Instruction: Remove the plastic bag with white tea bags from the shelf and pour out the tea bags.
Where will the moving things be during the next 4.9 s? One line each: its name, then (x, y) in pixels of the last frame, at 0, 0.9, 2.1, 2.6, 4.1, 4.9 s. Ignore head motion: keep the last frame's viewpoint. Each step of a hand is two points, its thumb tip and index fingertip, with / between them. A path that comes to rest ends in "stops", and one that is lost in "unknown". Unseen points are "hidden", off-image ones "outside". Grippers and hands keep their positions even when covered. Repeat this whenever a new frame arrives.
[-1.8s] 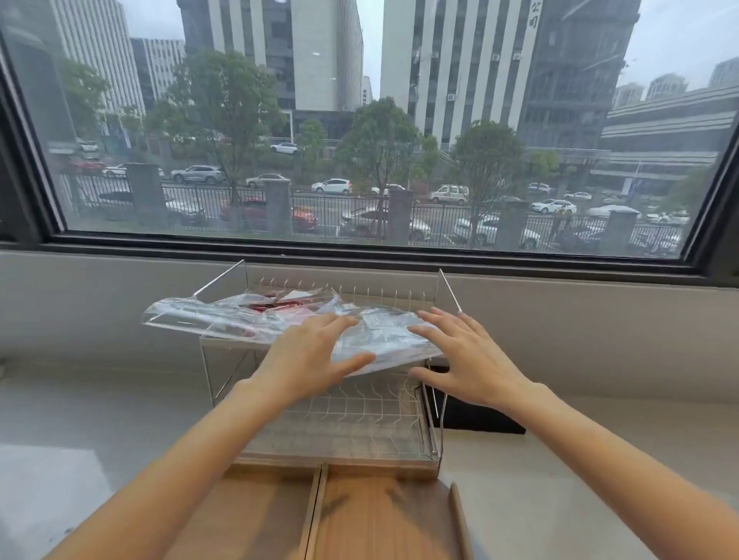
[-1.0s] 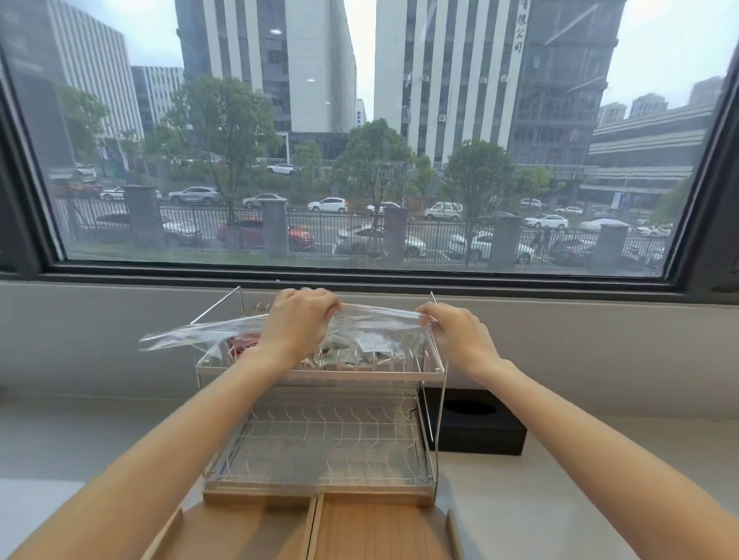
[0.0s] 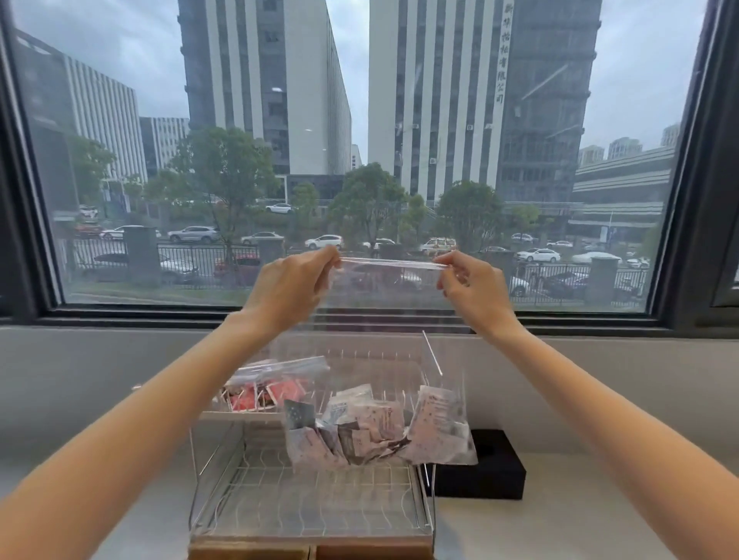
clear plastic zip bag: (375, 367) outside outside outside outside outside
bunch of white tea bags: (375, 427) outside outside outside outside outside
left hand: (330, 257)/(334, 260) (343, 470)/(336, 462) outside/(296, 502) outside outside/(344, 554) outside
right hand: (444, 267)/(431, 261) (450, 462)/(445, 459) outside outside (364, 533)/outside (387, 484)/(388, 495)

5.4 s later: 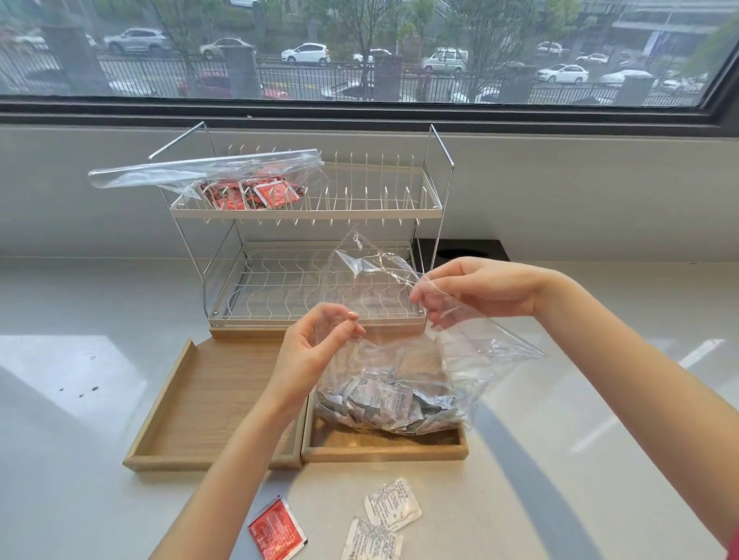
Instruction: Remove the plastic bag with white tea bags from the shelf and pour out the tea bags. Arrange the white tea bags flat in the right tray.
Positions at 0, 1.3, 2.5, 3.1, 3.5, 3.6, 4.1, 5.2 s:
clear plastic zip bag: (404, 346) (406, 338) (396, 331) (390, 338) (384, 331) (385, 341) (386, 382) (375, 329)
bunch of white tea bags: (387, 404) (389, 396) (385, 398) (386, 396) (390, 390) (393, 403) (390, 408) (377, 342)
left hand: (355, 324)/(361, 321) (339, 265)/(356, 261) (361, 382)/(326, 313) (355, 408)/(347, 385) (350, 399)/(350, 385) (352, 402)/(352, 395) (330, 398)/(334, 395) (312, 297)/(299, 298)
right hand: (418, 291)/(411, 308) (473, 273)/(469, 299) (424, 391)/(431, 356) (423, 403)/(426, 370) (443, 376)/(449, 366) (445, 383)/(450, 373) (441, 394)/(437, 386) (459, 291)/(454, 267)

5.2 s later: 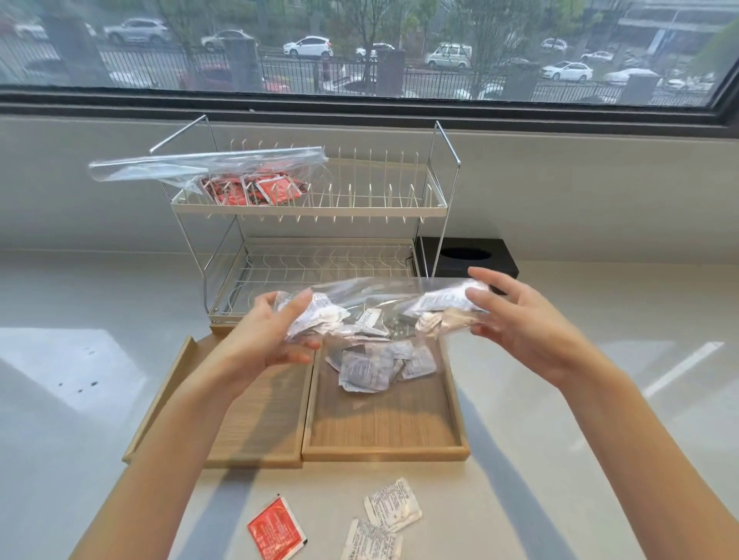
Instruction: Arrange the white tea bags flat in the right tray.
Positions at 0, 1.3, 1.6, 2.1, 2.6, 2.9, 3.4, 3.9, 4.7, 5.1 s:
clear plastic zip bag: (379, 329) (383, 303) (374, 230) (374, 238) (365, 367) (364, 360) (360, 362) (351, 368) (361, 401) (361, 345)
bunch of white tea bags: (379, 341) (376, 373) (376, 380) stops
left hand: (315, 296)/(301, 296) (298, 244)/(313, 242) (250, 150)/(291, 170) (267, 261)/(281, 235) (292, 446)/(301, 424) (301, 450)/(298, 414) (287, 351)/(268, 346) (275, 350)/(282, 360) (270, 360)/(279, 366) (268, 312)/(273, 307)
right hand: (465, 291)/(460, 267) (488, 238)/(484, 235) (511, 165)/(509, 153) (471, 253)/(483, 230) (443, 440)/(447, 407) (435, 421)/(439, 392) (432, 325)/(418, 344) (427, 332)/(422, 337) (439, 349)/(439, 350) (461, 299)/(463, 294)

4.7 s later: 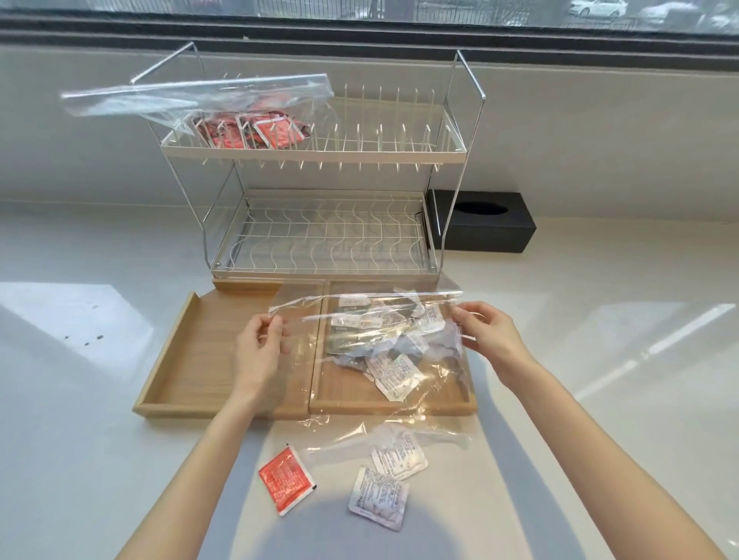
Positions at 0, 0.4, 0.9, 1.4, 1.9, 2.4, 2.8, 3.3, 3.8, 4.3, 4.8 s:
clear plastic zip bag: (369, 358) (370, 301) (370, 238) (374, 317) (370, 323) (395, 329) (474, 307) (513, 284) (504, 284) stops
left hand: (275, 316)/(285, 323) (271, 266)/(276, 261) (244, 245)/(261, 256) (284, 362)/(283, 358) (290, 370)/(288, 362) (332, 364)/(333, 363) (412, 347)/(409, 338) (459, 308)/(460, 281) (467, 305)/(467, 278) (505, 304)/(493, 281) (504, 301)/(490, 277)
right hand: (451, 308)/(451, 308) (479, 254)/(481, 249) (484, 243)/(484, 243) (459, 344)/(449, 357) (455, 360)/(455, 362) (497, 358)/(491, 361) (576, 342)/(572, 342) (601, 307)/(602, 305) (590, 301)/(589, 298) (533, 299)/(536, 276) (534, 299)/(536, 275)

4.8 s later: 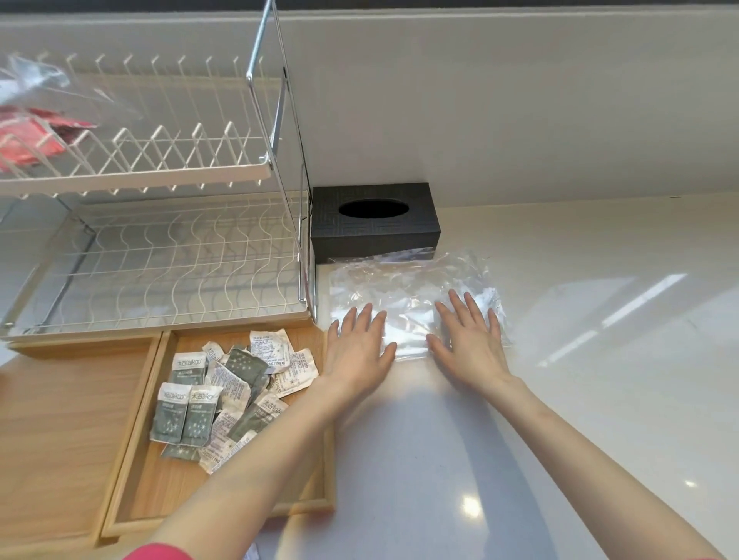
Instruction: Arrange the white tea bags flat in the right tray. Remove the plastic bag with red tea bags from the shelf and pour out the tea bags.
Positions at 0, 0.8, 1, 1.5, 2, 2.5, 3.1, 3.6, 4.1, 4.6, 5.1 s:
clear plastic zip bag: (413, 306) (399, 317) stops
clear plastic bag of red tea bags: (35, 115) (35, 115) (35, 115) (35, 115) (68, 110) (49, 59) outside (105, 272) (141, 336) (139, 342) (145, 346)
left hand: (391, 338)/(380, 304) (275, 340)/(262, 278) (173, 330)/(166, 263) outside outside outside unknown
right hand: (431, 330)/(438, 295) (313, 330)/(330, 262) (235, 316)/(253, 240) outside outside outside unknown

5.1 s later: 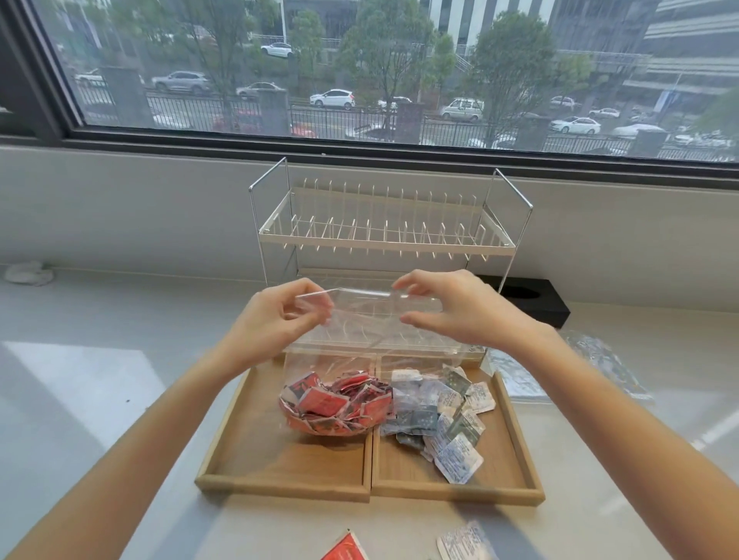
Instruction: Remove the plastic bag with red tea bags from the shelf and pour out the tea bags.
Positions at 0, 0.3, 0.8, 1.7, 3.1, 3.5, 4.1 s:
clear plastic bag of red tea bags: (344, 369) (342, 371) (349, 376) (349, 375) (344, 359) (353, 359) (346, 352)
left hand: (329, 315)/(333, 313) (331, 313)/(337, 306) (325, 319)/(339, 323) (340, 312)/(349, 312) (303, 298)/(314, 296) (300, 290)/(308, 290) (281, 289)/(295, 283)
right hand: (399, 315)/(391, 285) (387, 311)/(383, 306) (383, 284)/(369, 331) (381, 282)/(382, 295) (431, 303)/(424, 312) (452, 252)/(441, 252) (393, 397)/(408, 355)

